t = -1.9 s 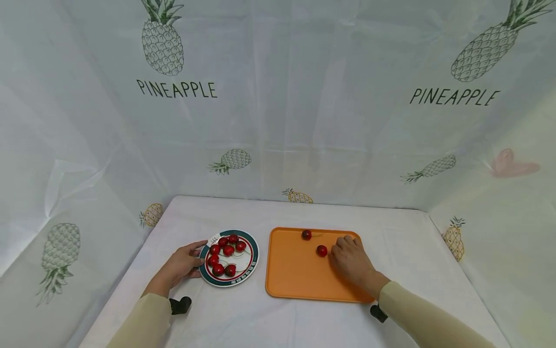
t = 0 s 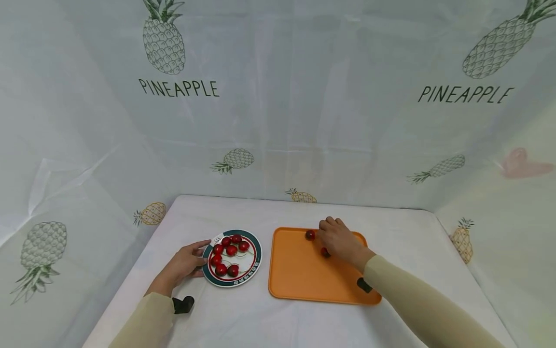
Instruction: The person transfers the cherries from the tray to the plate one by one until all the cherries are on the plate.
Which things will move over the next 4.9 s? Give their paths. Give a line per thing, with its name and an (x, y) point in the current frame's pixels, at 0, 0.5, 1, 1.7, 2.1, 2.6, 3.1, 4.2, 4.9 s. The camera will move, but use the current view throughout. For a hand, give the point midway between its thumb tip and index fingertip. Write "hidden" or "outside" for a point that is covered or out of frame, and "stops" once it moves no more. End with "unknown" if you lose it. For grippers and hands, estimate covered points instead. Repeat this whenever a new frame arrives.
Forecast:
red cherry: (325, 252) (325, 252) (325, 252) (326, 243) (314, 236) (268, 240) (234, 255) (232, 260) (232, 260)
right hand: (326, 242) (329, 247) (341, 250) (348, 252) (335, 245) (288, 246) (252, 258) (255, 253) (295, 237)

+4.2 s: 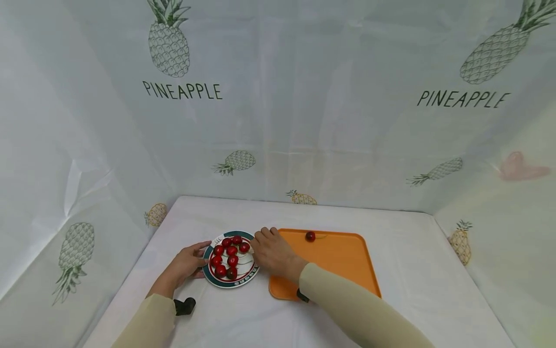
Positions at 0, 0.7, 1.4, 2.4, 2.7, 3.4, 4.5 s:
dark red cherry: (310, 236) (310, 236) (310, 236) (310, 237) (304, 239) (268, 244) (244, 264)
right hand: (256, 253) (295, 237) (332, 236) (331, 237) (323, 236) (287, 244) (257, 256)

